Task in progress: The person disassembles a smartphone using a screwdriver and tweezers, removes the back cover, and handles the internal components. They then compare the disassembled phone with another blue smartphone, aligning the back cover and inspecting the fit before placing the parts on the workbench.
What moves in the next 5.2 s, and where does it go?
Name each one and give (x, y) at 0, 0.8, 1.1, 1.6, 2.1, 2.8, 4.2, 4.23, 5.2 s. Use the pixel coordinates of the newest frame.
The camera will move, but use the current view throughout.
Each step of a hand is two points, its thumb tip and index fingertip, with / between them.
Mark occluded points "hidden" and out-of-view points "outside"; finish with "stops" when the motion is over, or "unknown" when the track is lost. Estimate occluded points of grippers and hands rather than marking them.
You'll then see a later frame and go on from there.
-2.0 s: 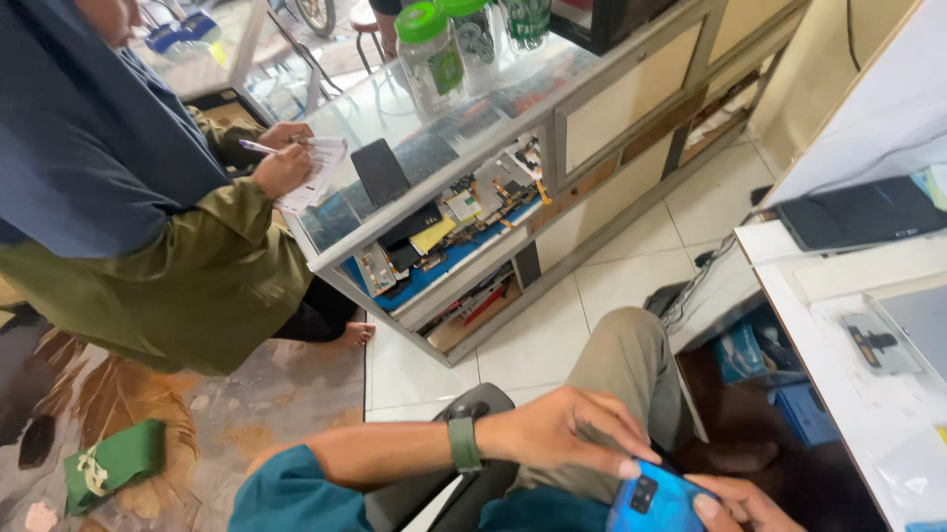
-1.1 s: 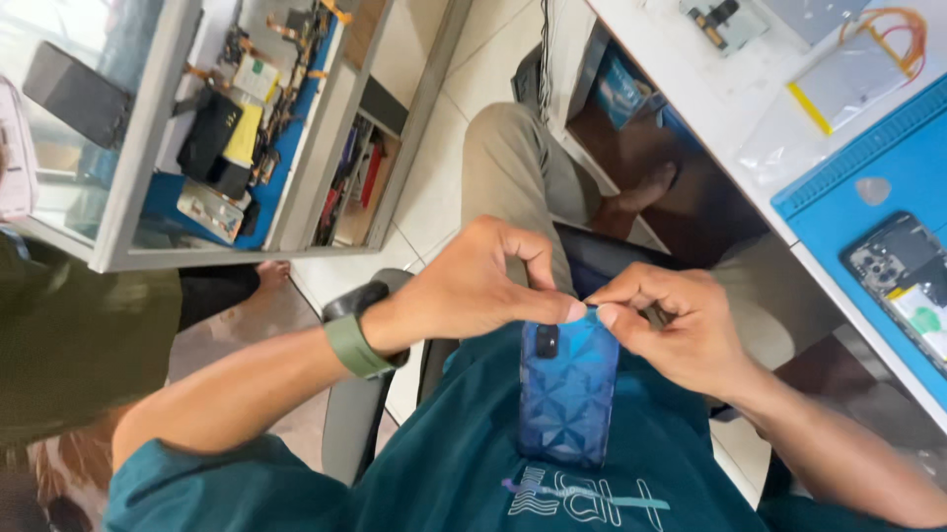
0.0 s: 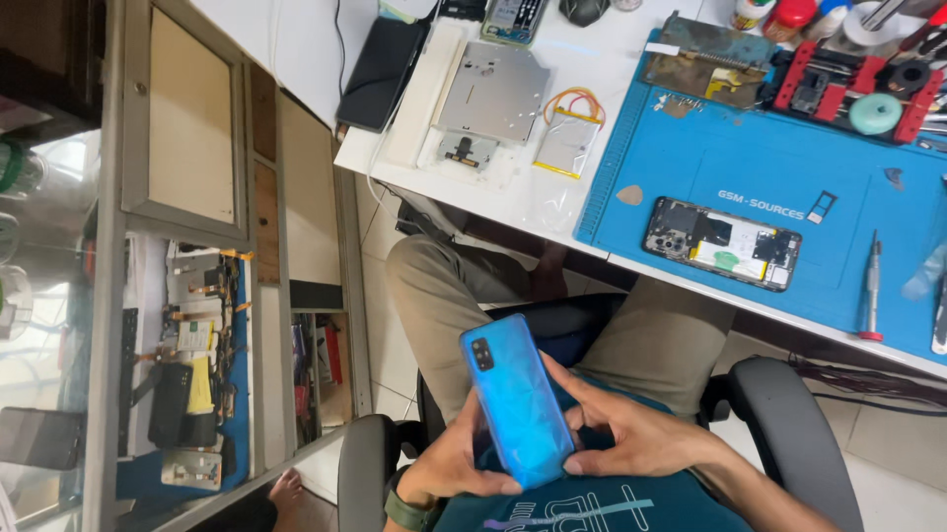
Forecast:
blue phone back cover: (518, 402) (525, 245) (524, 266) (497, 296) (480, 284) (467, 293) (557, 264) (561, 264) (554, 274)
left hand: (517, 480)/(501, 357) (524, 286)/(541, 312) (523, 319)/(555, 324) (493, 344)/(507, 264) (484, 340)/(463, 288) (486, 324)/(465, 283) (156, 440)/(95, 495) (157, 436)/(94, 493) (178, 423)/(109, 482)
right hand: (565, 466)/(544, 356) (528, 250)/(592, 144) (532, 244)/(569, 136) (529, 258)/(510, 234) (500, 244)/(490, 233) (482, 235)/(479, 226) (578, 192)/(548, 150) (576, 186)/(549, 148) (557, 210)/(539, 181)

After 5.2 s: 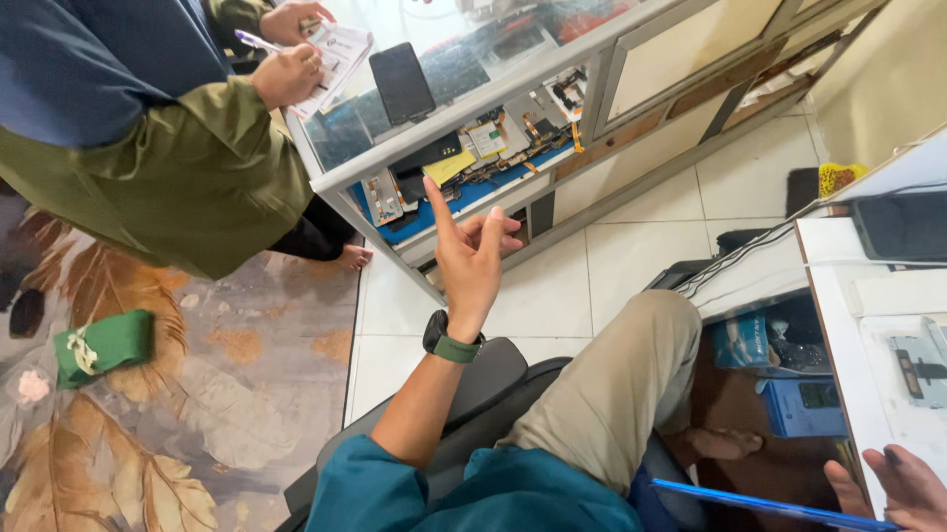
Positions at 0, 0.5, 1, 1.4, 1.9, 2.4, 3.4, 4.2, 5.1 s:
blue phone back cover: (777, 507) (719, 445) (701, 379) (735, 365) (736, 364) (810, 422) outside outside outside
left hand: (498, 220)/(423, 188) (681, 456)/(736, 416) (707, 425)/(755, 374) (759, 421)/(788, 378) (817, 398)/(801, 367) (884, 474)/(862, 441) (768, 531)/(739, 517) outside outside
right hand: (877, 494)/(898, 457) (792, 432)/(769, 428) (901, 480)/(896, 399) (805, 446)/(837, 405) (767, 455)/(784, 436) (836, 470)/(928, 453) outside outside outside

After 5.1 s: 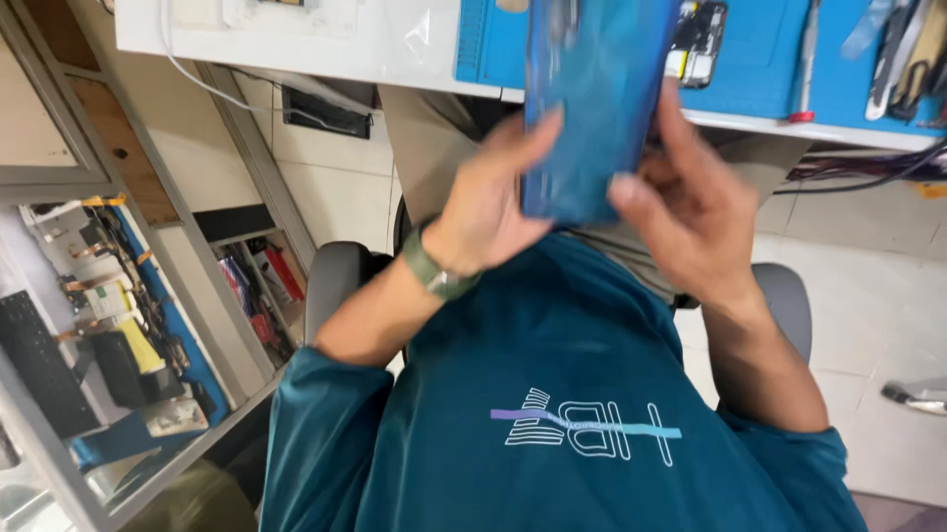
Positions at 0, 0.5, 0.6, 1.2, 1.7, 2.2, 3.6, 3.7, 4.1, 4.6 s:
blue phone back cover: (595, 96) (578, 32) (578, 57) (608, 134) (578, 98) (494, 50) outside outside outside outside
opened smartphone with exposed battery: (692, 44) (692, 44) (692, 44) (692, 44) (692, 44) (692, 44) (692, 44) outside outside outside
left hand: (565, 153)/(588, 119) (564, 107)/(584, 131) (554, 111)/(548, 160) (560, 193)/(598, 220) (548, 166)/(606, 139) (486, 112)/(515, 73) (549, 132)/outside (552, 117)/outside (580, 124)/outside outside
right hand: (613, 213)/(658, 123) (592, 99)/outside (580, 121)/outside (652, 52)/(645, 7) (568, 28)/(564, 22) (592, 26)/outside (918, 73)/outside (913, 70)/outside (889, 65)/(931, 11) (916, 60)/outside

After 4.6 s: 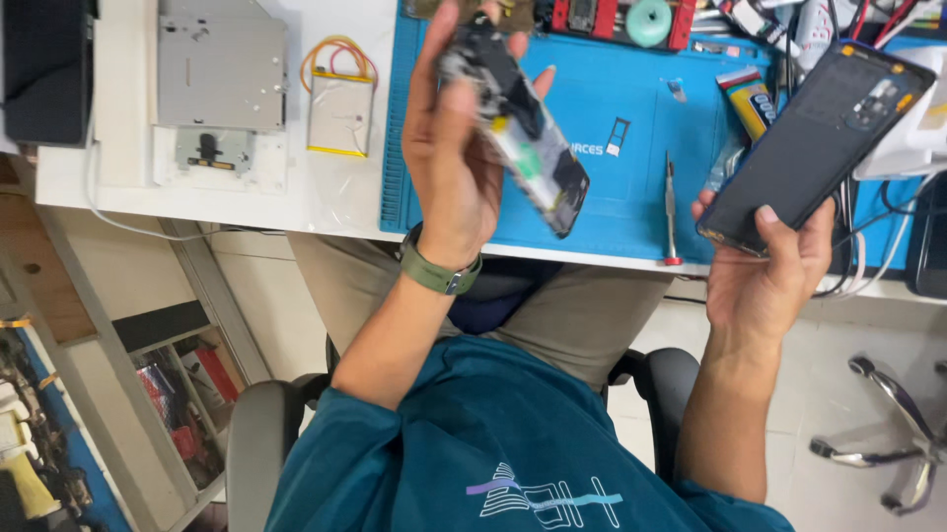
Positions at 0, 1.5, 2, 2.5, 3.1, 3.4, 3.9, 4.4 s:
blue phone back cover: (814, 148) (671, 134) (435, 220) (162, 319) (194, 256) (186, 279) (305, 212) (423, 152)
opened smartphone with exposed battery: (515, 126) (364, 241) outside outside outside outside (48, 411) (130, 305)
left hand: (480, 115)/(463, 31) (417, 263)/(393, 166) (112, 503)/(40, 468) outside outside outside (169, 447)/(140, 321) (253, 350)/(198, 289)
right hand: (761, 221)/(790, 187) (665, 200)/(702, 158) unknown

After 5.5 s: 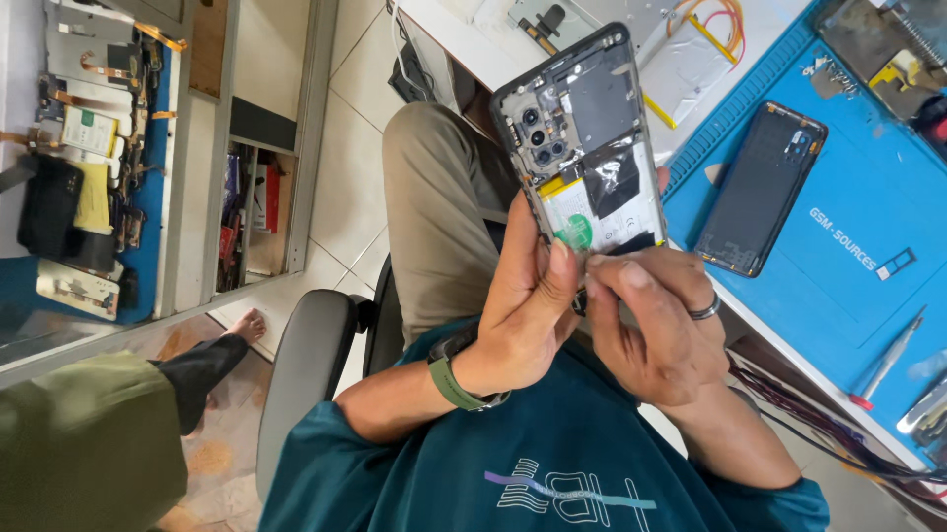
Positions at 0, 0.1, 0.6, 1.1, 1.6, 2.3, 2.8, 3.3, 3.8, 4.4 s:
opened smartphone with exposed battery: (582, 170) (581, 173) (498, 176) (344, 240) (317, 241) (329, 194) (354, 170) (445, 186) (413, 186) (410, 181)
left hand: (560, 257)/(561, 165) (556, 249)/(554, 157) (485, 256)/(479, 146) (374, 328)/(360, 210) (344, 360)/(291, 234) (371, 320)/(290, 191) (341, 250)/(323, 165) (431, 260)/(400, 169) (387, 243)/(397, 170) (378, 224)/(396, 162)
right hand: (595, 284)/(629, 278) (588, 283)/(631, 277) (558, 300)/(639, 302) (531, 259)/(578, 236) (421, 244)/(420, 186) (408, 200)/(405, 149) (439, 192)/(416, 132) (537, 231)/(529, 136) (480, 210)/(465, 142) (478, 207)/(477, 128)

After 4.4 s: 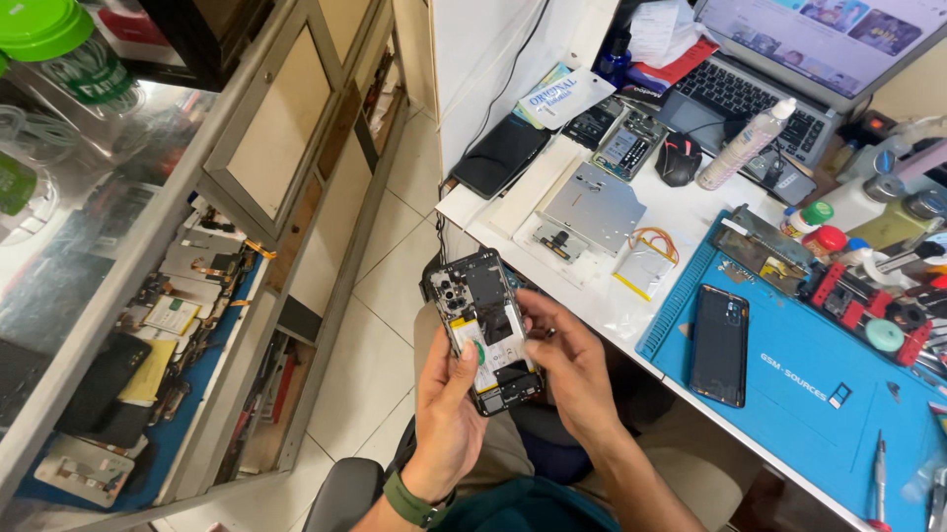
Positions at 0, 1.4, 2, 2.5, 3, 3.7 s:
opened smartphone with exposed battery: (487, 332) (420, 335) (355, 361) (359, 360) (339, 355) (349, 361)
left hand: (472, 357)/(480, 318) (418, 368)/(421, 301) (378, 428)/(364, 337) (370, 417)/(367, 332) (355, 407)/(353, 329) (306, 388)/(368, 322)
right hand: (531, 353)/(528, 300) (570, 343)/(552, 348) (489, 393)/(431, 303) (468, 372)/(438, 299) (509, 365)/(489, 362) (483, 355)/(482, 371)

